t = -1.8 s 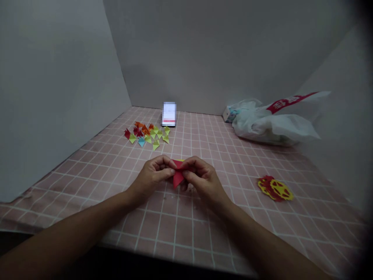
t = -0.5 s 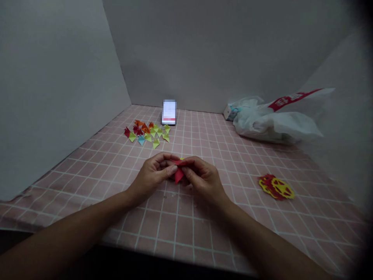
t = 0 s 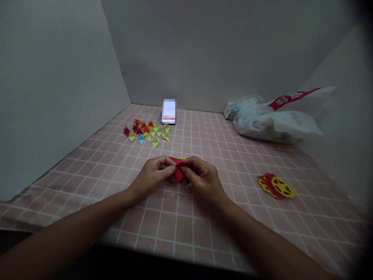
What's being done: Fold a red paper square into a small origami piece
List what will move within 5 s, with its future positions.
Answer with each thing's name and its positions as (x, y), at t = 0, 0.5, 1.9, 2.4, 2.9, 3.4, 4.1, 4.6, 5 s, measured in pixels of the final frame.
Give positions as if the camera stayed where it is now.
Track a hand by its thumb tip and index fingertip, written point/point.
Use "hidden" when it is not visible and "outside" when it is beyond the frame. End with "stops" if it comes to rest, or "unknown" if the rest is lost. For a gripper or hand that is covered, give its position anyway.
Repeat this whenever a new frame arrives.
left hand: (179, 168)/(176, 170) (177, 168)/(175, 172) (174, 160)/(170, 168) (179, 164)/(175, 169) (178, 164)/(173, 170) (179, 167)/(174, 173) (181, 169)/(179, 171) (178, 168)/(177, 167) (178, 166)/(176, 169)
right hand: (181, 168)/(178, 168) (181, 170)/(175, 170) (181, 170)/(176, 164) (184, 168)/(177, 171) (182, 170)/(179, 177) (177, 168)/(181, 178) (181, 163)/(182, 175) stops

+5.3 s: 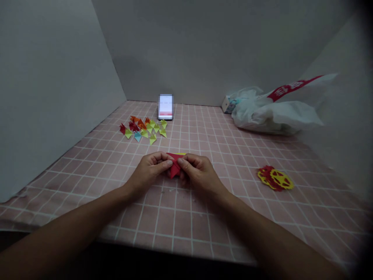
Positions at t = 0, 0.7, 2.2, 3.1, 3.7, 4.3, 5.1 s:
left hand: (173, 162)/(172, 165) (173, 159)/(169, 166) (177, 159)/(170, 170) (177, 163)/(176, 167) (177, 163)/(172, 173) (178, 163)/(177, 170) (175, 162)/(172, 158)
right hand: (177, 159)/(179, 172) (177, 158)/(178, 172) (181, 157)/(181, 166) (182, 167)/(183, 172) (178, 167)/(181, 172) (177, 161)/(182, 172) (179, 159)/(182, 172)

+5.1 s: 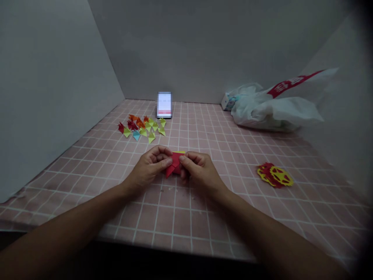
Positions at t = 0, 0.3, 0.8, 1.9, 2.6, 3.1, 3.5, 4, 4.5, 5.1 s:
red origami paper: (174, 164) (174, 164) (173, 165) (171, 163) (172, 164) (173, 163) (174, 162) (174, 162) (174, 157) (173, 156)
left hand: (174, 160)/(171, 156) (174, 159)/(169, 155) (177, 162)/(172, 172) (173, 157)/(169, 165) (174, 161)/(170, 168) (175, 159)/(171, 166) (174, 159)/(169, 165) (174, 160)/(170, 166) (172, 156)/(168, 163) (173, 154)/(170, 163)
right hand: (178, 157)/(181, 170) (178, 157)/(181, 170) (176, 161)/(181, 173) (172, 160)/(177, 171) (170, 163)/(177, 174) (174, 157)/(176, 168) (173, 160)/(175, 166) (178, 154)/(181, 166) (171, 162)/(172, 169) (175, 155)/(174, 166)

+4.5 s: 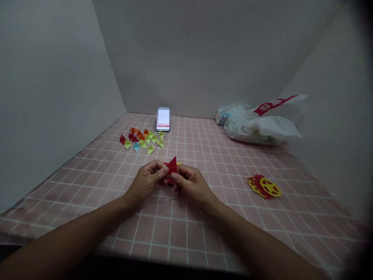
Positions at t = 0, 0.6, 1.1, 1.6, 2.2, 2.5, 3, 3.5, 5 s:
right hand: (169, 174)/(170, 180) (173, 167)/(171, 178) (171, 169)/(167, 178) (170, 171)/(167, 179) (171, 172)/(169, 179) (172, 173)/(173, 180) (171, 171)/(170, 180) (170, 172)/(169, 181) (174, 169)/(169, 178)

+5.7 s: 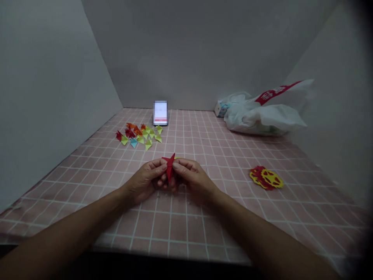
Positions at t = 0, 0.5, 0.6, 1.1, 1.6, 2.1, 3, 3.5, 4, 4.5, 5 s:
left hand: (170, 164)/(166, 173) (169, 163)/(164, 171) (169, 163)/(164, 171) (169, 163)/(165, 168) (168, 162)/(165, 169) (169, 163)/(166, 172) (168, 163)/(171, 171) (167, 160)/(168, 167) (168, 163)/(166, 164) (171, 168)/(170, 168) (170, 168)/(171, 171)
right hand: (171, 163)/(166, 173) (173, 161)/(171, 170) (173, 161)/(170, 169) (173, 168)/(172, 168) (172, 167)/(175, 172) (171, 164)/(172, 171) (170, 163)/(170, 172) (165, 169)/(169, 173) (167, 171)/(168, 178) (170, 175)/(173, 183) (170, 176)/(172, 185)

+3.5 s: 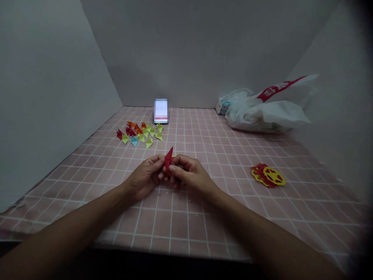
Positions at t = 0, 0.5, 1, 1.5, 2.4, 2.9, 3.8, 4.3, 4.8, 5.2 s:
red origami paper: (168, 160) (169, 164) (170, 166) (170, 167) (169, 167) (170, 166) (169, 164) (171, 166) (171, 166) (169, 169)
left hand: (168, 158)/(169, 165) (169, 161)/(167, 162) (172, 165)/(171, 166) (171, 165)/(171, 169) (170, 166)/(170, 171) (167, 168)/(168, 173) (166, 172)/(169, 174) (166, 172)/(169, 176) (167, 175)/(169, 175) (167, 161)/(170, 164)
right hand: (166, 166)/(169, 171) (168, 169)/(168, 176) (171, 173)/(173, 181) (171, 174)/(173, 182) (170, 173)/(172, 182) (171, 169)/(174, 168) (176, 174)/(172, 163) (177, 172)/(175, 161) (179, 169)/(175, 159) (173, 169)/(165, 164)

